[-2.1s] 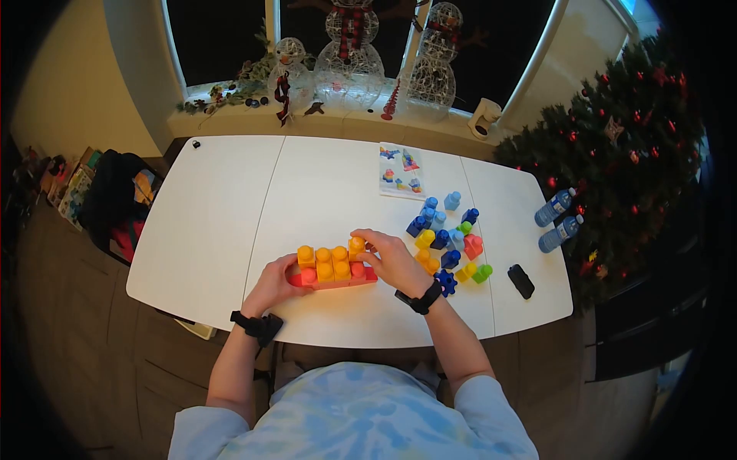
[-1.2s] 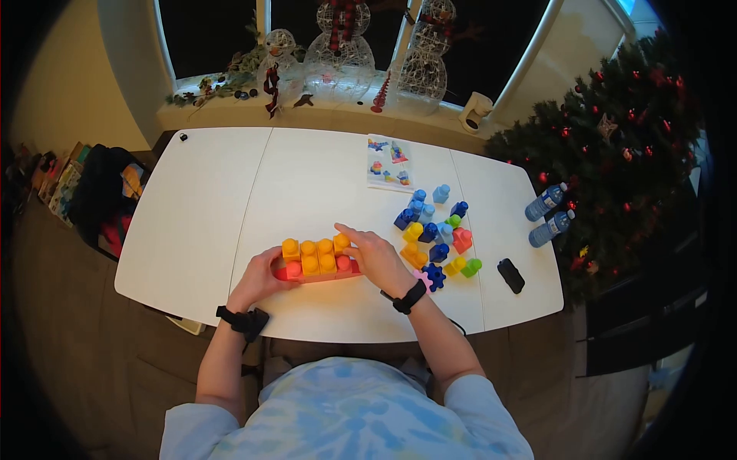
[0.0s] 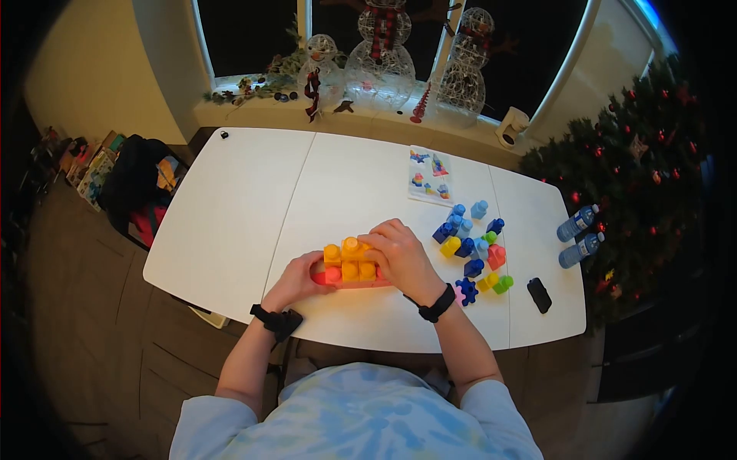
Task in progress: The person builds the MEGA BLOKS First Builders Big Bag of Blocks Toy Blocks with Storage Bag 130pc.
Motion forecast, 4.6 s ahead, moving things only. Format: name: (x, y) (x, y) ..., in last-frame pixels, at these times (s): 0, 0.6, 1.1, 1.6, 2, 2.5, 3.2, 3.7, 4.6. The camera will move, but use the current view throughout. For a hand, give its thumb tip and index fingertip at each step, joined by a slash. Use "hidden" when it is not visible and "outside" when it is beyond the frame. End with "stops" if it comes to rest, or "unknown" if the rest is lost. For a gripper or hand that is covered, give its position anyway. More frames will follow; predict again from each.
yellow block: (450, 246) (450, 246) (450, 246) (449, 246) (442, 238) (333, 242) stops
dark blue block: (443, 232) (443, 232) (443, 232) (443, 232) (443, 232) (443, 232) (443, 232) (443, 232) (425, 215)
right hand: (375, 252)/(363, 238) (369, 254)/(359, 245) (367, 256)/(358, 243) (448, 236)/(457, 221) (443, 241)/(447, 228) (332, 243)/(327, 225) (331, 249)/(329, 234) (446, 212)/(437, 195) (422, 219)/(427, 202)

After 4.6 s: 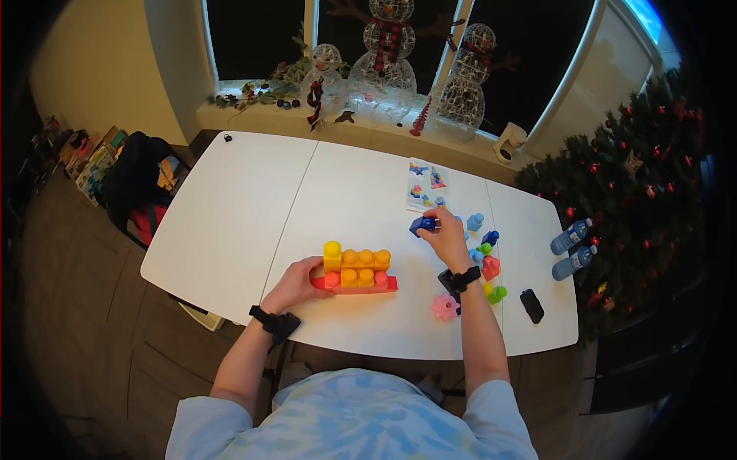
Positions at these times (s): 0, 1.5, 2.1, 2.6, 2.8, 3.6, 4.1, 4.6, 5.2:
dark blue block: (423, 225) (351, 252) stops
dark blue block: (461, 257) (461, 257) (458, 255) (379, 243) (370, 248) stops
dark blue block: (469, 278) (469, 278) (469, 278) (469, 278) (469, 278) (469, 278) (469, 278) (462, 272) (429, 252)
left hand: (331, 292)/(330, 262) (338, 273)/(332, 226) (347, 262)/(346, 241) (347, 263)/(345, 241) (347, 263)/(346, 241) (348, 264)/(346, 242) (350, 266)/(347, 238) (334, 267)/(333, 238) (337, 265)/(337, 242)
right hand: (420, 228)/(425, 213) (459, 220)/(468, 198) (460, 257)/(459, 246) (383, 247)/(379, 228) (374, 249)/(370, 232) (368, 254)/(366, 240) (468, 258)/(467, 243) (465, 275)/(464, 262) (430, 254)/(427, 241)

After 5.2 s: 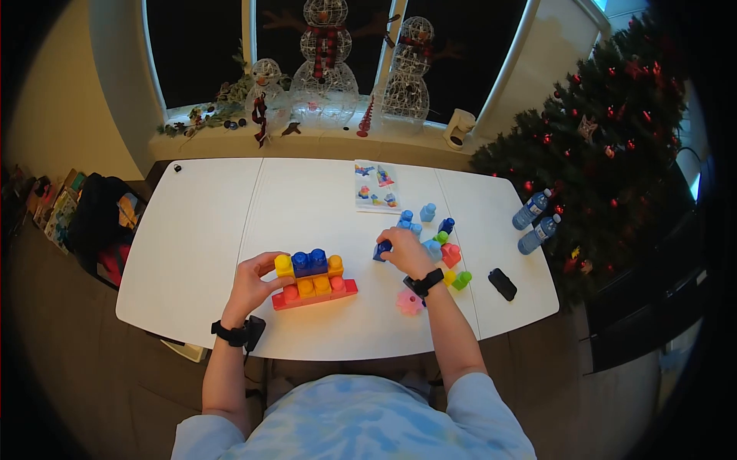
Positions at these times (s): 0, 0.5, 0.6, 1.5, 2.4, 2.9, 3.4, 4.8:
yellow block: (448, 277) (448, 277) (443, 279) (333, 257) stops
green block: (462, 281) (462, 281) (462, 281) (462, 281) (459, 281) (393, 237) (279, 253) (282, 259)
right hand: (384, 252)/(379, 240) (444, 264)/(446, 254) (448, 278)/(450, 266) (338, 258)/(328, 242) (458, 277)/(462, 258) (393, 243)/(396, 219) (285, 261)/(273, 239) (383, 256)/(378, 240)

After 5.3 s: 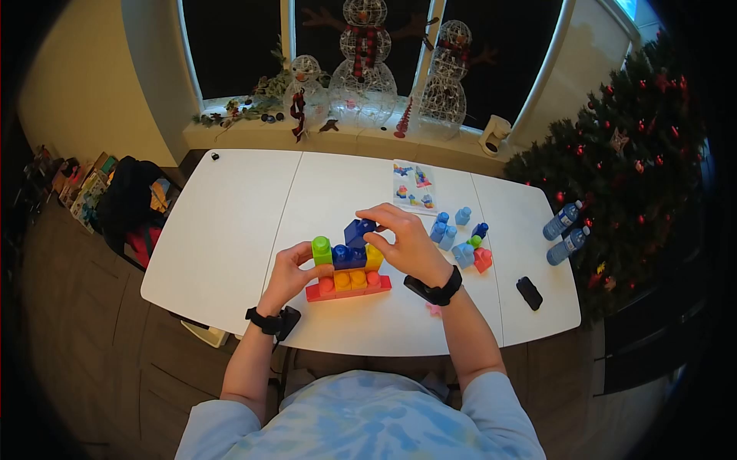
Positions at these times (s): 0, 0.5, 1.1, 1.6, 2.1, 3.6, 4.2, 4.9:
dark blue block: (358, 232) (341, 246) stops
dark blue block: (480, 230) (480, 230) (480, 230) (480, 230) (481, 229) (358, 244) stops
right hand: (369, 233)/(361, 212) (347, 247)/(335, 228) (343, 251)/(333, 230) (477, 205)/(492, 195) (475, 231)/(482, 225) (363, 251)/(351, 229) (475, 189)/(476, 175) (474, 233)/(478, 223)

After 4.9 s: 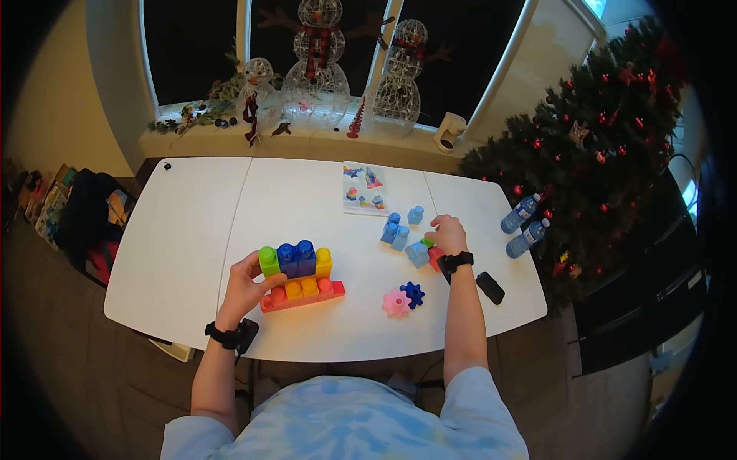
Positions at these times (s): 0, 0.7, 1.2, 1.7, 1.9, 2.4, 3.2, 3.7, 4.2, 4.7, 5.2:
green block: (428, 240) (359, 226) (323, 251) stops
pink and blue gear block: (403, 300) (403, 300) (403, 300) (403, 300) (403, 300) (394, 289) (378, 270) stops
wide light blue block: (400, 238) (400, 238) (400, 238) (400, 238) (400, 238) (400, 238) (400, 238) (400, 238) (399, 239) (354, 248) (356, 250)
left hand: (285, 275)/(278, 256) (285, 275)/(278, 256) (285, 275)/(279, 255) (286, 275)/(279, 254) (286, 278)/(278, 253) (279, 280)/(276, 256) (297, 268)/(289, 246) (297, 265)/(288, 243) stops
right hand: (428, 232)/(432, 222) (369, 229)/(359, 210) (329, 253)/(314, 235) (339, 257)/(333, 221) (392, 283)/(395, 243) (387, 300)/(393, 280) (401, 239)/(409, 218) (400, 248)/(405, 228) (405, 241)/(401, 228) (356, 253)/(356, 238) (388, 230)/(376, 226)

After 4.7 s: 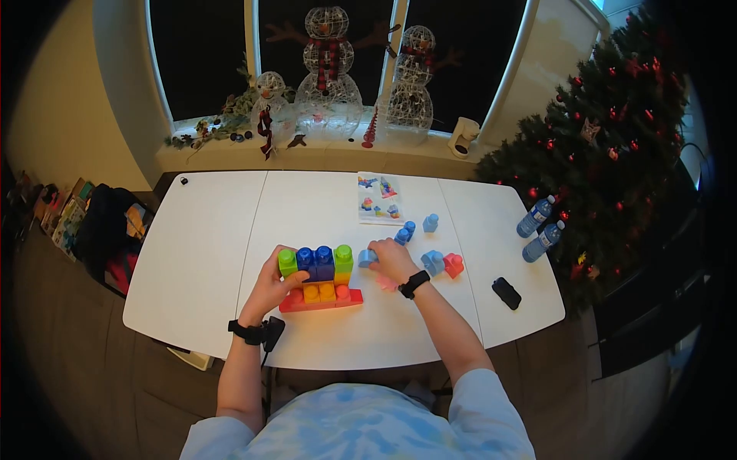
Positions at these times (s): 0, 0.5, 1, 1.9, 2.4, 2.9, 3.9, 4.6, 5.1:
wide light blue block: (368, 258) (369, 260) (369, 260) (369, 260) (369, 260) (369, 260) (369, 260) (369, 260) (368, 220)
light blue block: (402, 236) (398, 243) (321, 228) (297, 253) stops
light blue block: (409, 228) (409, 228) (409, 228) (409, 228) (409, 228) (402, 230) (319, 247) (318, 254) (318, 254)
left hand: (309, 271)/(300, 256) (308, 272)/(299, 255) (311, 271)/(301, 251) (311, 273)/(299, 249) (307, 263)/(301, 240) (310, 266)/(300, 243) (310, 267)/(300, 245) (312, 270)/(299, 240) (318, 264)/(309, 236)
right hand: (372, 262)/(372, 248) (403, 239)/(391, 235) (327, 233)/(324, 205) (311, 244)/(304, 216) (383, 245)/(373, 230) (406, 227)/(398, 215) (324, 258)/(311, 225) (387, 219)/(390, 197) (371, 230)/(369, 211)

